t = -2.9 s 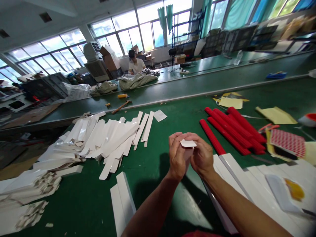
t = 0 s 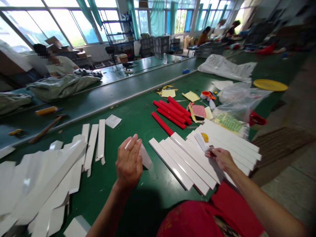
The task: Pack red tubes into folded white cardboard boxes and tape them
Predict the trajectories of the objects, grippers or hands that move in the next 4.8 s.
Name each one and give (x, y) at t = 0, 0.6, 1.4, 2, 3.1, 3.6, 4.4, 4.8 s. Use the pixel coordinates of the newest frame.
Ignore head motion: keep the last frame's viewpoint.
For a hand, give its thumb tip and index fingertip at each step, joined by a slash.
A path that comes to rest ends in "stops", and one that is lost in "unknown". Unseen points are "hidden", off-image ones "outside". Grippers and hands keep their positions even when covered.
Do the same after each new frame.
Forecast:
long white cardboard box: (142, 155) (134, 155) (132, 151) (132, 155) outside outside outside outside
long white cardboard box: (52, 178) (52, 178) (52, 178) (52, 178) (52, 178) (52, 178) (79, 162) (131, 150)
piece of clear tape: (207, 151) (197, 154) (134, 146) (134, 153) hidden hidden hidden hidden
left hand: (140, 152)/(144, 140) (134, 145)/(134, 137) (137, 149)/(123, 138) (133, 158)/(127, 138) (114, 216)/(95, 210) outside (49, 170)/(44, 174) (110, 145)/(105, 136)
right hand: (210, 149)/(216, 152) (194, 148)/(199, 154) (131, 146)/(142, 151) (132, 149)/(144, 154) (138, 189)/(146, 186) (143, 185)/(152, 182) (120, 173)/(117, 146) (121, 164)/(120, 145)

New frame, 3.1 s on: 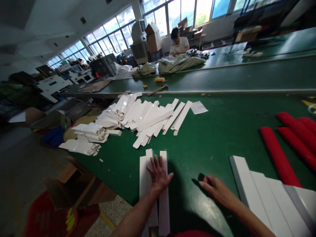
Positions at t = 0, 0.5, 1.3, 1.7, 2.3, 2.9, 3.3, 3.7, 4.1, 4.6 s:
red tube: (279, 157) (279, 157) (279, 157) (279, 157) (288, 155) outside hidden hidden hidden (306, 94)
long white cardboard box: (164, 192) (137, 188) (145, 162) stops
long white cardboard box: (155, 120) (155, 120) (175, 123) (217, 148) (225, 141) (235, 142) (237, 150) (242, 147) (233, 142) (235, 149)
long white cardboard box: (151, 188) (131, 185) (138, 158) stops
long white cardboard box: (143, 188) (125, 180) (129, 165) (131, 159) stops
left hand: (168, 173)/(161, 157) (145, 173)/(145, 159) (171, 117)/(167, 118) (233, 133)/(219, 120) (253, 132)/(233, 126) (266, 141)/(243, 116) (271, 153)/(243, 127) (287, 150)/(253, 125) (269, 138)/(242, 118) (272, 145)/(242, 120)
right hand: (200, 182)/(208, 188) (205, 185)/(214, 193) (198, 155)/(210, 134) (207, 151)/(211, 135) (269, 138)/(282, 144) unknown

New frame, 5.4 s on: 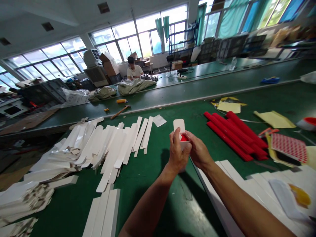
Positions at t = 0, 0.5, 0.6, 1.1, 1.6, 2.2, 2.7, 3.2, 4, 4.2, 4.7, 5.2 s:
long white cardboard box: (182, 146) (185, 148) (184, 148) (183, 151) (187, 153) (205, 149) (208, 150) (205, 150) (179, 151) (181, 154) (185, 150) (185, 152)
piece of clear tape: hidden hidden hidden hidden hidden hidden hidden (294, 197) (256, 185) (205, 147) (189, 145) (189, 146)
left hand: (187, 142)/(180, 128) (181, 138)/(183, 130) (183, 143)/(182, 131) (181, 139)/(184, 130) (183, 143)/(187, 133) (182, 142)/(188, 132) (183, 142)/(188, 132) (182, 141)/(186, 131) (179, 139)/(181, 130) (184, 142)/(184, 131) (190, 148)/(183, 131) (186, 153)/(190, 139)
right hand: (187, 133)/(182, 132) (191, 135)/(187, 133) (193, 137)/(186, 132) (176, 147)/(179, 131) (176, 146)/(177, 131) (287, 201)/outside (281, 185)/(296, 193) (297, 194)/(304, 198) (243, 170)/(248, 179) (206, 147)/(210, 156) (186, 142)/(195, 151) (188, 145)/(197, 154)

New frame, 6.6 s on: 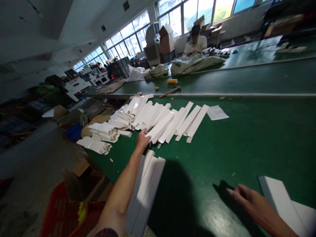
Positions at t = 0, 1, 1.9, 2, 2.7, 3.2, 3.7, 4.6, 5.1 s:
red tube: hidden hidden hidden hidden hidden (297, 149) outside hidden hidden
long white cardboard box: (159, 127) outside outside outside hidden outside outside outside outside
left hand: (151, 137)/(147, 129) outside/(302, 124) outside/(315, 138) outside/(310, 139) outside outside/(298, 131) outside (313, 155)/outside outside
right hand: (228, 190)/(239, 202) (314, 163)/(304, 152) unknown

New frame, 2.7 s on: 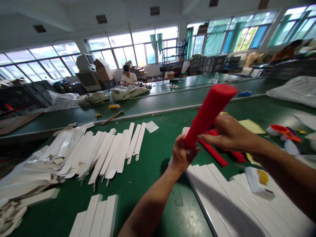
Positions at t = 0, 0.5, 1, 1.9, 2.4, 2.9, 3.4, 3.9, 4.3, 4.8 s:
red tube: (205, 118) (174, 139) (180, 140) hidden hidden hidden hidden hidden hidden hidden
long white cardboard box: (185, 150) (171, 143) (174, 139) (175, 141) (177, 143) (186, 145) (197, 146) (197, 146) (196, 146) (177, 140)
piece of clear tape: hidden hidden hidden hidden hidden hidden hidden (264, 186) (269, 194) (246, 196)
left hand: (198, 149)/(183, 136) (183, 141)/(169, 131) (176, 138)/(178, 130) (173, 140)/(176, 130) (176, 142)/(181, 136) (178, 143)/(183, 135) (179, 143)/(185, 134) (178, 143)/(186, 135) (178, 143)/(184, 134) (175, 139)/(177, 133)
right hand: (199, 136)/(201, 131) (178, 136)/(178, 124) (179, 134)/(174, 133) (168, 146)/(174, 133) (169, 147)/(174, 134) (172, 147)/(173, 134) (272, 178)/(267, 176) (266, 180)/(264, 183) (268, 194)/(274, 196) (244, 187)/(251, 188)

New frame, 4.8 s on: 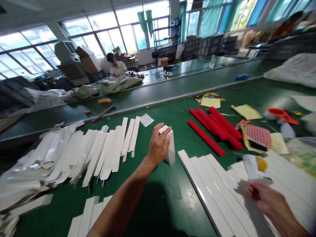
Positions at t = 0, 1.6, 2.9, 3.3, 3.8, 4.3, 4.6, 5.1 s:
red tube: (206, 138) (206, 138) (206, 138) (205, 135) (217, 82) (203, 79) (168, 118) (160, 135)
long white cardboard box: (169, 145) (151, 156) (115, 208) stops
long white cardboard box: (134, 135) (134, 135) (168, 144) (165, 143) (168, 140) (168, 142) (166, 143) (165, 143)
left hand: (170, 136)/(172, 128) (162, 151)/(149, 137) (168, 159)/(164, 130) (172, 137)/(164, 133) (174, 136)/(160, 124) (176, 143)/(158, 130) (174, 143)/(155, 129) (171, 142)/(152, 126)
right hand: (245, 177)/(252, 178) (158, 174)/(163, 175) (161, 132)/(167, 137) (198, 131)/(204, 131) (213, 95)/(206, 95) (178, 120)/(174, 108) (162, 140)/(159, 131) (167, 132)/(159, 133)

